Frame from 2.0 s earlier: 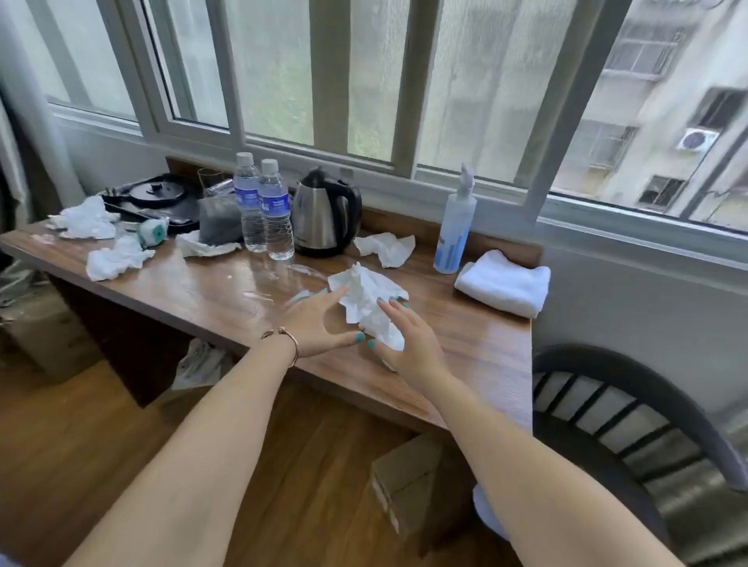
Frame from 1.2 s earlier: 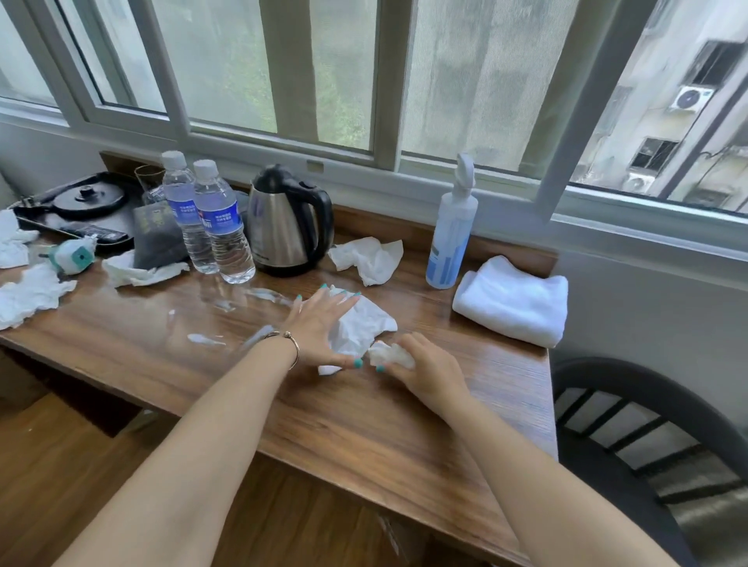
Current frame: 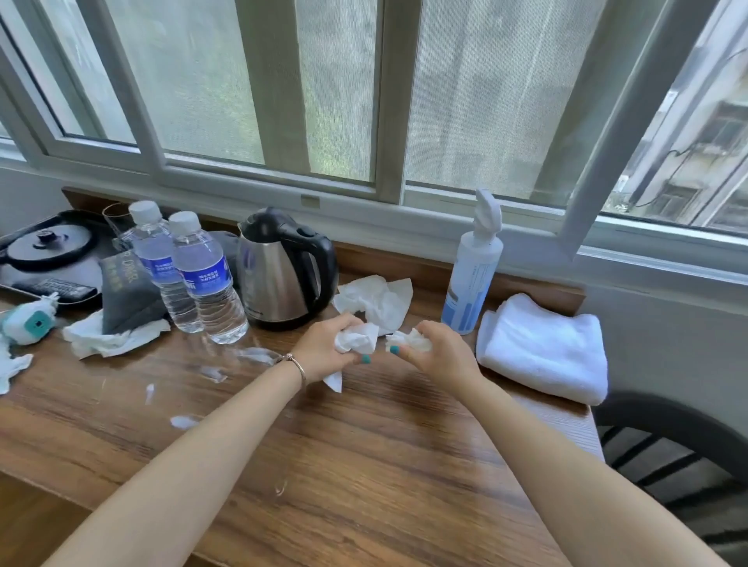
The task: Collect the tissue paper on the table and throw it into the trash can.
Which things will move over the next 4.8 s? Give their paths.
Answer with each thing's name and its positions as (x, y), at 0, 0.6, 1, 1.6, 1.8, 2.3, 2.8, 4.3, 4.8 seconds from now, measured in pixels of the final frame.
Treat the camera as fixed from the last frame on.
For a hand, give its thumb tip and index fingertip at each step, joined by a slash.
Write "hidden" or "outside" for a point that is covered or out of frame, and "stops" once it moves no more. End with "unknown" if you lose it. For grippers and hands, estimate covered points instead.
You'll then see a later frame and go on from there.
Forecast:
large crumpled white tissue: (354, 341) (327, 341) (339, 337) (445, 361) (532, 409) outside hidden outside outside
small crumpled white tissue: (408, 341) (369, 311) (384, 328) hidden hidden hidden hidden hidden hidden
crumpled white tissue: (376, 300) (359, 295) (371, 319) (478, 370) (566, 429) outside hidden hidden outside
left hand: (368, 360)/(365, 333) (341, 346)/(339, 340) (351, 345)/(358, 305) (456, 381)/(458, 348) (545, 433)/(531, 402) outside unknown
right hand: (392, 347)/(413, 345) (351, 318)/(367, 307) (366, 337)/(383, 325) (451, 384)/(479, 374) (532, 434)/(571, 432) outside unknown

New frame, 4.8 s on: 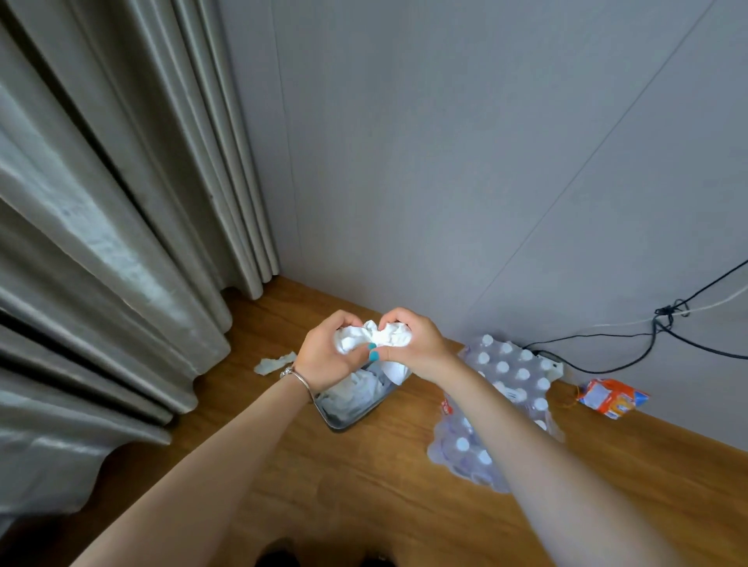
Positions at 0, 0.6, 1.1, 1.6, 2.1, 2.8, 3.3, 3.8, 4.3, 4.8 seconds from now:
large crumpled white tissue: (360, 338) (350, 362) (353, 363) (355, 389) (355, 389) (355, 389) (355, 389) hidden hidden hidden
crumpled white tissue: (392, 338) (369, 360) (368, 360) hidden hidden hidden hidden hidden hidden hidden
left hand: (373, 348)/(363, 328) (358, 371)/(347, 359) (357, 370)/(349, 362) (359, 382)/(355, 363) (355, 361)/(351, 336) (207, 288)/(181, 304) (19, 377)/outside unknown
right hand: (368, 352)/(380, 331) (355, 374)/(360, 359) (359, 374)/(360, 359) (359, 388)/(359, 362) (366, 370)/(365, 345) (308, 284)/(328, 285) (139, 279)/(176, 277) unknown

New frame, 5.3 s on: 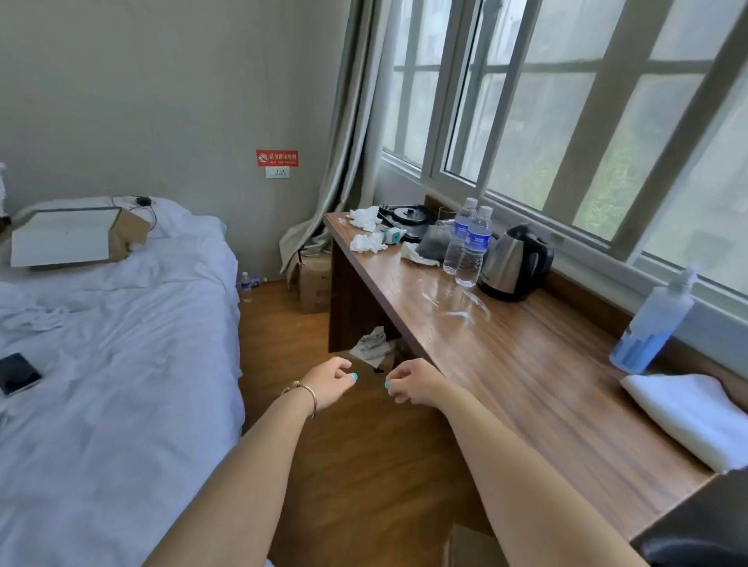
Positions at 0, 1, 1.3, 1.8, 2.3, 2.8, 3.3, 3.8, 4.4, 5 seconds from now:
crumpled white tissue: (368, 242) (368, 242) (371, 244) (373, 248) (371, 247) (353, 224) (357, 213) (369, 225) (367, 226) (369, 217)
crumpled white tissue: (417, 254) (417, 254) (411, 255) (397, 249) (387, 240) (366, 223) (366, 217) (364, 220) (361, 226) (371, 218)
left hand: (352, 376)/(351, 365) (368, 247)/(375, 238) (367, 243)/(375, 236) (367, 248)/(374, 234) (371, 245)/(364, 243) (357, 220)/(355, 217) (356, 213)/(361, 204) (361, 220)/(375, 217) (360, 224)/(370, 220) (365, 217)/(366, 212)
right hand: (386, 385)/(385, 383) (402, 259)/(405, 251) (405, 261)/(412, 254) (394, 249)/(397, 249) (382, 242)/(386, 240) (359, 225)/(368, 225) (356, 214)/(372, 207) (353, 216)/(372, 210) (350, 225)/(363, 221) (363, 217)/(368, 216)

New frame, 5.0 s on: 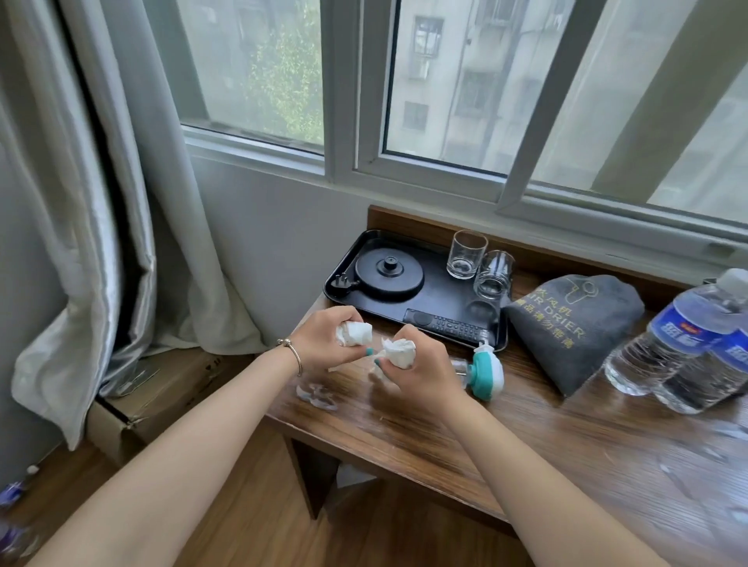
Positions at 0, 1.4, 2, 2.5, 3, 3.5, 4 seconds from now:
crumpled white tissue: (354, 333) outside outside hidden hidden hidden outside
crumpled white tissue: (399, 352) outside outside hidden hidden hidden outside
left hand: (369, 351)/(358, 335) outside outside unknown
right hand: (379, 361)/(398, 356) outside outside unknown

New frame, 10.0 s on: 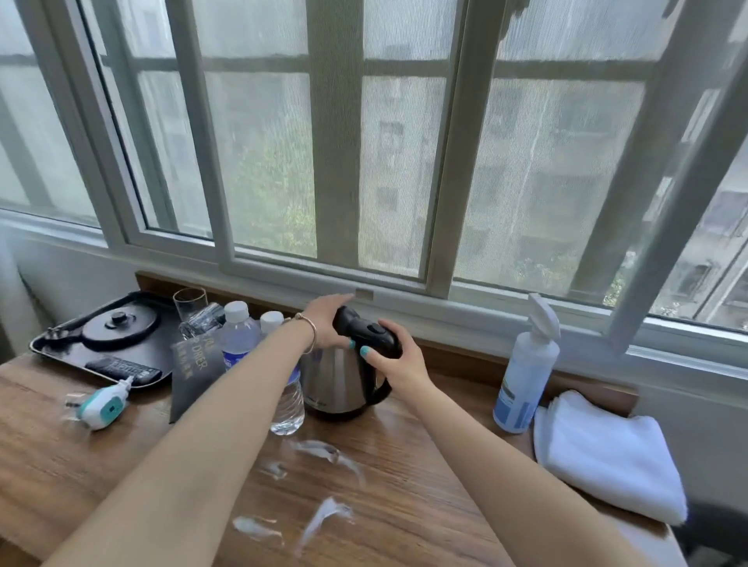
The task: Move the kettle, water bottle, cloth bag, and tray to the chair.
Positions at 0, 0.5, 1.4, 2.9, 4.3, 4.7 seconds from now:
steel kettle with black handle: (342, 366) (358, 369) (646, 545) outside outside outside
left hand: (352, 345)/(350, 292) (364, 346)/(360, 300) (683, 528)/(636, 420) outside outside outside/(713, 560)
right hand: (363, 353)/(377, 324) (381, 345)/(391, 320) (701, 517)/(726, 476) outside outside outside

